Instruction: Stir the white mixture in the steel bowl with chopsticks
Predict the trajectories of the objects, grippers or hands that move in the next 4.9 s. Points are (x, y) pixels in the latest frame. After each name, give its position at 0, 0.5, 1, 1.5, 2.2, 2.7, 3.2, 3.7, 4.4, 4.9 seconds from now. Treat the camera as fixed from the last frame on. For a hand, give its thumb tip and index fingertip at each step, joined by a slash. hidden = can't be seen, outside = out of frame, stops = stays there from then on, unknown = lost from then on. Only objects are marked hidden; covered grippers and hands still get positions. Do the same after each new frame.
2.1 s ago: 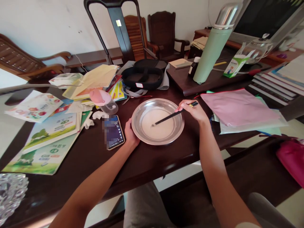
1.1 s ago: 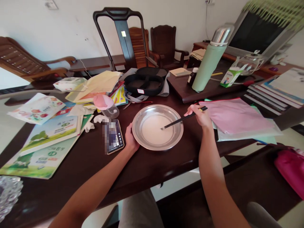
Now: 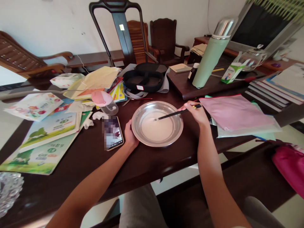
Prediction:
pair of black chopsticks: (178, 113) (184, 114) (181, 117) (174, 116) (179, 118) (174, 117) (177, 113) (182, 112) (173, 116) (176, 113)

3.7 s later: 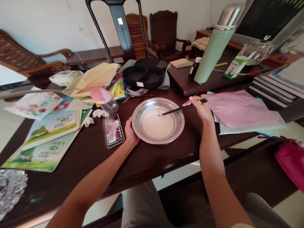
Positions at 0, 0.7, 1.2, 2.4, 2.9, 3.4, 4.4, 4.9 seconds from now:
pair of black chopsticks: (183, 108) (174, 113) (177, 110) (177, 111) (186, 109) (186, 112) (174, 112) (179, 109)
right hand: (187, 97)/(187, 107) (181, 103)/(181, 110) (183, 101)/(182, 109) (184, 102)/(183, 109) (190, 97)/(188, 107) (189, 98)/(188, 108) (182, 103)/(182, 110) (184, 100)/(184, 108)

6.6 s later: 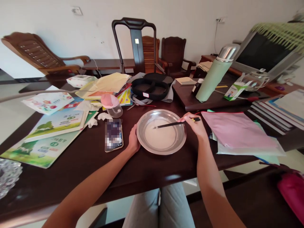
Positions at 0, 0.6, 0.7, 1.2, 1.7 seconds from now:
pair of black chopsticks: (177, 124) (189, 125) (185, 127) (178, 128) (178, 127)
right hand: (184, 116)/(183, 123) (194, 112)/(191, 122) (190, 114)/(189, 124) (185, 118)/(184, 126) (184, 118)/(184, 124)

